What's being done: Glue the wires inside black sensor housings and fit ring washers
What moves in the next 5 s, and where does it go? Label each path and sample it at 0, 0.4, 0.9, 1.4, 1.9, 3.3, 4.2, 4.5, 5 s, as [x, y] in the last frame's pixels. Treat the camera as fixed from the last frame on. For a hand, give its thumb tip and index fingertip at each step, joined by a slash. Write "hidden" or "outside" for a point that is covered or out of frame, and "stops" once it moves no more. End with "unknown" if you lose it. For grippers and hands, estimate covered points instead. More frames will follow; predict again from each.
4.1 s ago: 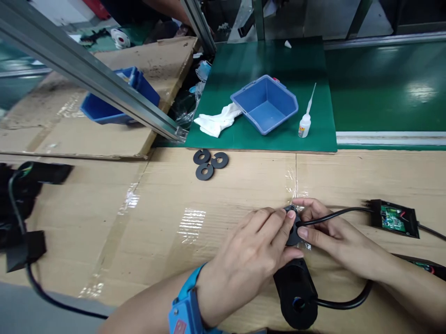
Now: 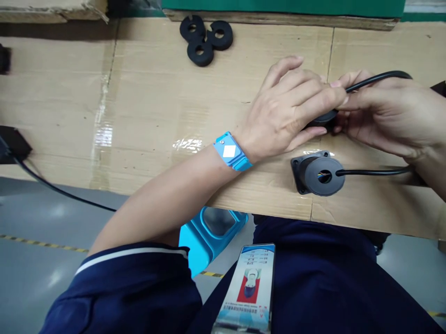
black ring washer: [324, 116] [325, 113] [322, 114] [371, 66] outside hidden hidden [442, 129] outside
black sensor housing with cable: [323, 119] [324, 118] [323, 120] [364, 93] outside hidden hidden [441, 175] outside
left hand: [333, 131]/[333, 103] [332, 135]/[326, 100] [335, 136]/[332, 99] [396, 98]/[381, 64] unknown
right hand: [337, 106]/[336, 102] [334, 111]/[347, 107] [331, 106]/[349, 105] [397, 60]/[378, 40] [425, 173]/outside outside outside [443, 186]/outside [427, 166]/outside

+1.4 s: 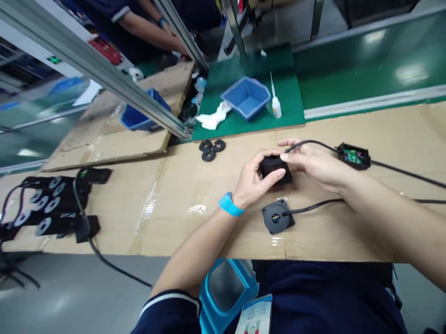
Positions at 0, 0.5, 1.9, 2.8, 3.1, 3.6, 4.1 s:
black ring washer: [275, 160] [294, 185] [296, 192] [296, 191] [291, 189] [310, 170] [325, 145]
black sensor housing with cable: [277, 170] [294, 207] [298, 213] [295, 213] [293, 211] [305, 190] [321, 164]
left hand: [286, 172]/[282, 156] [292, 214]/[302, 186] [320, 230]/[280, 208] [316, 228]/[272, 210] unknown
right hand: [280, 158]/[277, 147] [301, 209]/[306, 179] [299, 232]/[303, 200] [301, 229]/[320, 208] [304, 215]/[297, 191] [308, 203]/[317, 172] [314, 182]/[335, 145]

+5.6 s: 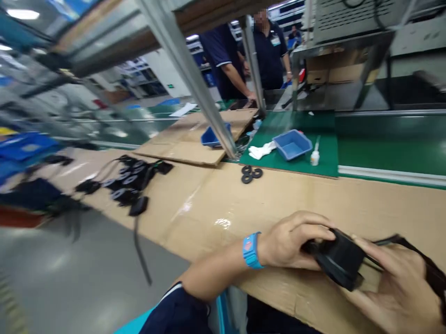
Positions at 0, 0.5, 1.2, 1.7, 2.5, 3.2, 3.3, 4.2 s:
black ring washer: [347, 240] [325, 254] [322, 252] [319, 249] [319, 249] [306, 230] [306, 230] [310, 228]
black sensor housing with cable: [341, 260] [322, 276] [319, 275] [318, 271] [316, 270] [306, 236] [306, 236] [310, 233]
black sensor housing with cable: [311, 247] [314, 228] [314, 228] [314, 228] [314, 228] [315, 201] [312, 204] [322, 202]
left hand: [336, 281]/[338, 244] [329, 278]/[336, 257] [325, 270]/[333, 256] [323, 278]/[325, 219] [325, 275]/[322, 223] [317, 216]/[308, 199] [313, 212]/[306, 199] [314, 248]/[306, 219]

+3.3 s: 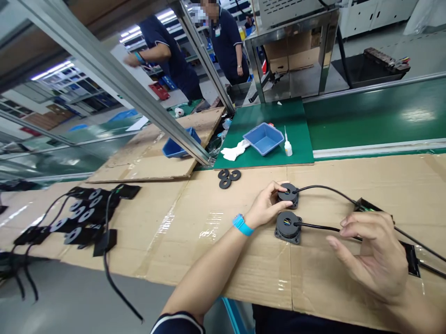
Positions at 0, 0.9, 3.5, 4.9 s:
black ring washer: [288, 222] [291, 219] [318, 191] [318, 191]
black sensor housing with cable: [288, 227] [292, 223] [316, 197] [316, 197]
black sensor housing with cable: [289, 195] [316, 175] stops
black sensor housing with cable: [126, 191] [126, 191] [106, 195] [127, 202]
left hand: [292, 202]/[284, 191] [298, 236]/[287, 210] [116, 225]/[128, 224] [141, 190]/[138, 189]
right hand: [330, 230]/[342, 233] [342, 236]/[337, 220] [241, 284]/[238, 262] [219, 218]/[224, 220]

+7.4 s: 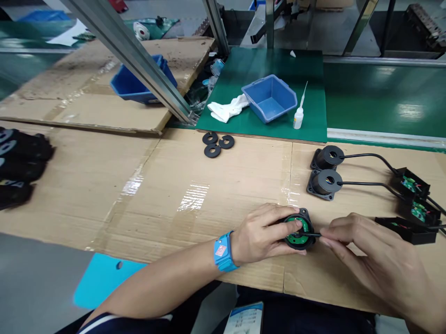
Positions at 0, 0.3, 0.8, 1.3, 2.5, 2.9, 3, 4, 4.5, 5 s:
black sensor housing with cable: [298, 230] [297, 219] [295, 220] [298, 216] [299, 234] [299, 246] stops
black ring washer: [213, 150] [213, 150] [217, 156] [248, 178] stops
white glue bottle with long nozzle: [298, 117] [298, 117] [298, 117] [320, 100] [416, 217] [420, 252] [415, 257] [388, 246] stops
left hand: [304, 253]/[301, 225] [303, 251]/[300, 220] [225, 163]/[222, 160] [299, 250]/[291, 205] [311, 255]/[309, 247] [310, 261]/[312, 244] [310, 262]/[312, 245] [308, 260]/[308, 248] stops
right hand: [326, 231]/[323, 235] [325, 227]/[321, 227] [301, 130]/[311, 116] [317, 103]/[319, 109] [431, 202]/[392, 208] [399, 254]/[379, 239] [386, 257]/[376, 244] [357, 252]/[354, 243] [356, 251]/[355, 245] [357, 245]/[359, 246]

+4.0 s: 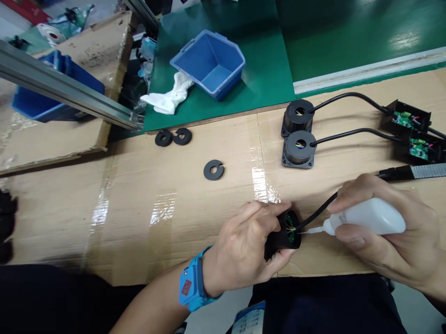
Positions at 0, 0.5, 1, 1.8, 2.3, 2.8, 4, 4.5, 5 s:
black sensor housing with cable: [284, 233] [283, 232] [283, 233] [280, 236] [294, 234] [301, 234] [296, 238] stops
black ring washer: [214, 170] [214, 170] [214, 170] [214, 170] [214, 170] [214, 170] [213, 169] [223, 174] [281, 225]
white glue bottle with long nozzle: [367, 219] [365, 220] [366, 219] [398, 216] [423, 214] [403, 224] [391, 113] [274, 71] [264, 64]
left hand: [292, 244]/[283, 234] [291, 242]/[281, 234] [290, 242]/[280, 234] [298, 259]/[274, 224] [305, 267]/[282, 218] [308, 266]/[284, 221] [219, 174]/[209, 166] [223, 180]/[223, 185] [305, 269]/[271, 236]

